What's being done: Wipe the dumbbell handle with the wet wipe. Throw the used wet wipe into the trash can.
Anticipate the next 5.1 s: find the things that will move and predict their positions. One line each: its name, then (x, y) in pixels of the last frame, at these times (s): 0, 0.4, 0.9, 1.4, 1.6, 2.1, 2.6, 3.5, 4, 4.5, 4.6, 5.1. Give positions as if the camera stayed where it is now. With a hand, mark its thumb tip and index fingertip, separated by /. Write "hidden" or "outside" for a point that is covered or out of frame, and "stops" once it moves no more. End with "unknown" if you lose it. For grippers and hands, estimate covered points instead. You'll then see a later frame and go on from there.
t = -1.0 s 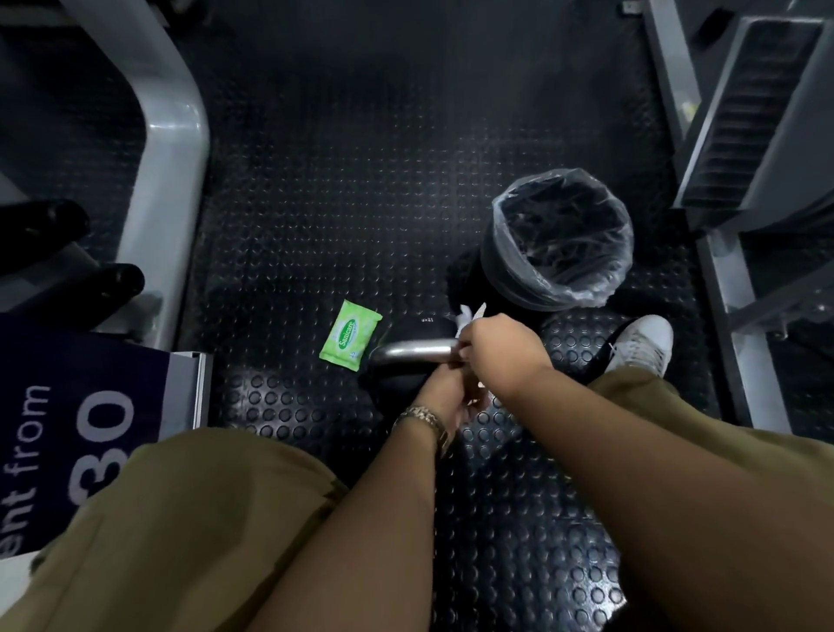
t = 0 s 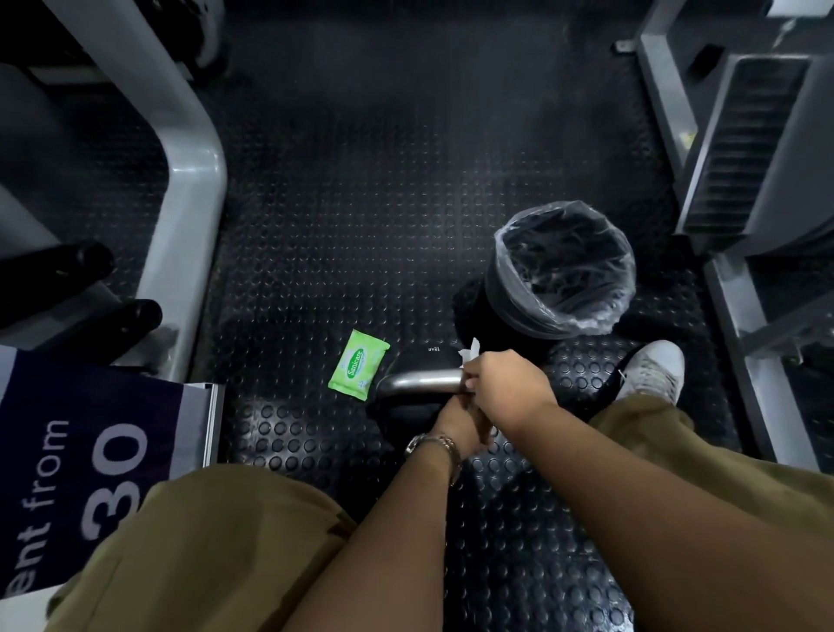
white wet wipe: (470, 354) (467, 353) (467, 354) (464, 356) (473, 351) (473, 349) (466, 356) (467, 355) (459, 398) (524, 328) (550, 296) (553, 264)
left hand: (490, 414)/(488, 400) (487, 422)/(483, 402) (497, 416)/(501, 408) (498, 415)/(499, 402) (486, 407)/(492, 399) (471, 415)/(483, 404) (484, 394)/(479, 399) (480, 402)/(482, 398) (479, 398)/(480, 394) (462, 388)/(462, 362) (450, 386)/(456, 366) (442, 374)/(454, 368)
right hand: (476, 388)/(468, 388) (479, 385)/(468, 391) (480, 383)/(473, 391) (482, 384)/(469, 384) (476, 380)/(461, 375) (474, 380)/(463, 376) (476, 382)/(466, 380) (474, 381)/(465, 374) (472, 381)/(473, 370) (537, 331)/(543, 318) (568, 289)/(571, 287) (561, 267)/(558, 248)

